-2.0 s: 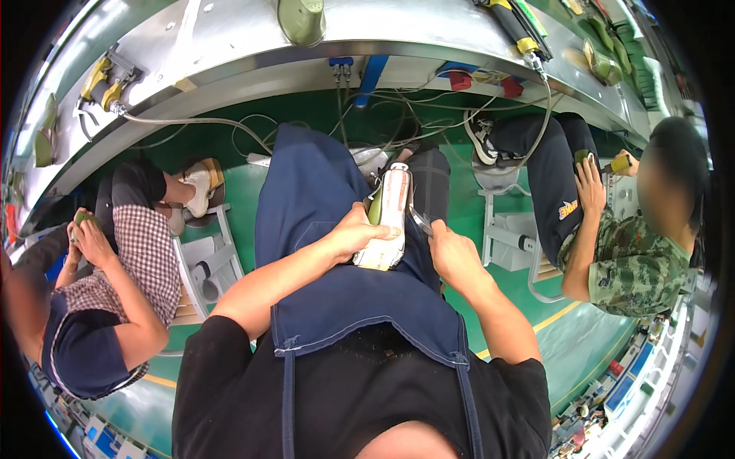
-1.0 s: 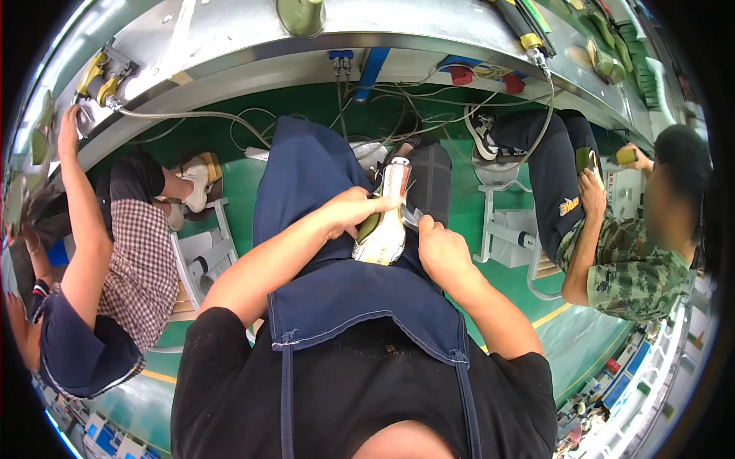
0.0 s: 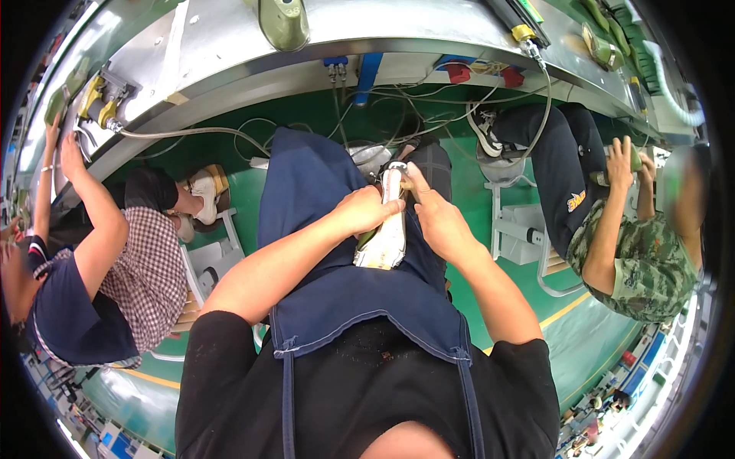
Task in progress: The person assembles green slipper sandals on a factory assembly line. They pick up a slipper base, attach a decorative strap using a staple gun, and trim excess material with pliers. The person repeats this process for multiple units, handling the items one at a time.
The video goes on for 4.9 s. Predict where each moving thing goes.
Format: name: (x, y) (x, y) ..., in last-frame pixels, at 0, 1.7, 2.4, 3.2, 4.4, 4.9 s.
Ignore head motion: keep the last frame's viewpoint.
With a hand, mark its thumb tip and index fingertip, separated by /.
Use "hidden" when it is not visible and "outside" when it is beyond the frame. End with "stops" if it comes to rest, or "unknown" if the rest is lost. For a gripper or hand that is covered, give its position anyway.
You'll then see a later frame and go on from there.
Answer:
metal pliers with yellow handles: (408, 190) (405, 206) (406, 212) (408, 214) (396, 215) (530, 13)
left hand: (402, 204)/(388, 203) (403, 223)/(372, 188) (389, 149)/(410, 163) (390, 153)/(409, 164) (383, 202)/(391, 215) (398, 214)/(395, 221)
right hand: (420, 209)/(414, 166) (430, 216)/(428, 212) (432, 221)/(430, 214) (437, 223)/(431, 216) (421, 226)/(422, 223) (534, 40)/(538, 24)

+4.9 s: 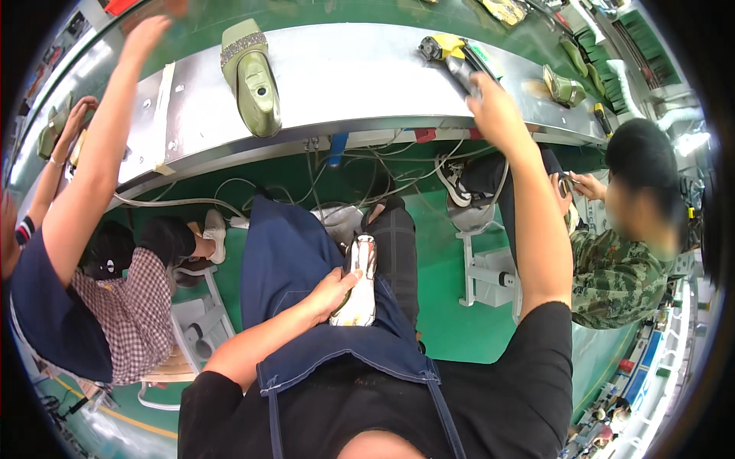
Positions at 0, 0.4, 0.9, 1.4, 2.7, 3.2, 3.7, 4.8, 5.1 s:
green sandal on shoe last: (357, 281) (368, 289) (369, 296) (357, 284) (352, 272) (349, 273) (347, 272) (349, 258) (351, 259)
metal pliers with yellow handles: (462, 76) (456, 69) hidden hidden hidden (356, 71) (354, 92) stops
yellow and black staple gun: (455, 55) (459, 58) (430, 269) (412, 275) (417, 147) (394, 63) (400, 71) stops
left hand: (359, 271)/(357, 277) (372, 280)/(368, 283) (371, 286)/(365, 288) (360, 273)/(354, 277) (361, 279)/(356, 265) (362, 276)/(363, 265) (361, 268)/(363, 268) (357, 267)/(347, 197) (358, 267)/(357, 200)
right hand: (467, 101)/(471, 83) (462, 83)/(475, 66) (445, 303)/(441, 283) (422, 302)/(418, 287) (409, 179)/(405, 155) (358, 80)/(366, 66) (363, 134)/(361, 114) (364, 310)/(378, 298) (364, 311)/(378, 302)

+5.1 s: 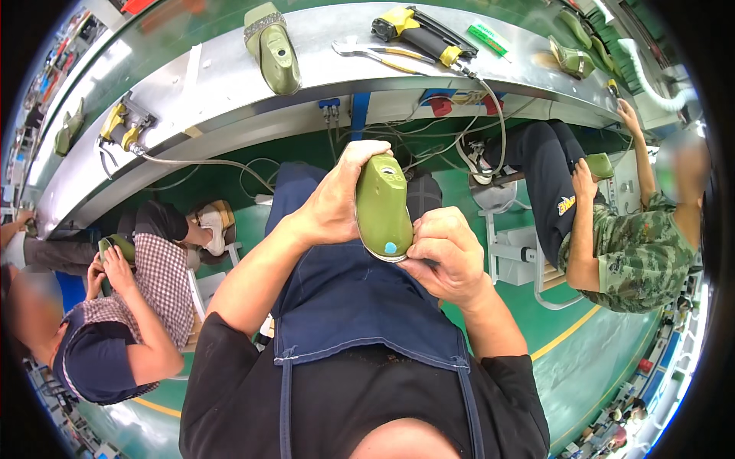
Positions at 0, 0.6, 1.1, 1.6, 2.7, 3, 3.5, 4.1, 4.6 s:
green sandal on shoe last: (382, 207) (388, 207) (384, 234) (378, 236) (383, 206) (383, 211) (369, 190) (337, 52) (295, 29)
green sandal on shoe last: (273, 48) (273, 48) (273, 48) (273, 48) (273, 48) (273, 48) (273, 48) (273, 48) (241, 33)
left hand: (388, 220)/(387, 143) (393, 227)/(393, 147) (392, 264)/(397, 196) (393, 258)/(393, 201) (376, 222)/(376, 158) (387, 251)/(376, 165) (383, 211)/(391, 173) (318, 87)/(310, 43) (265, 76)/(268, 61)
right hand: (395, 263)/(412, 249) (398, 262)/(415, 249) (408, 226)/(417, 217) (392, 216)/(406, 203) (362, 248)/(401, 177) (368, 246)/(399, 180) (400, 208)/(403, 159) (357, 85)/(355, 55) (289, 79)/(317, 35)

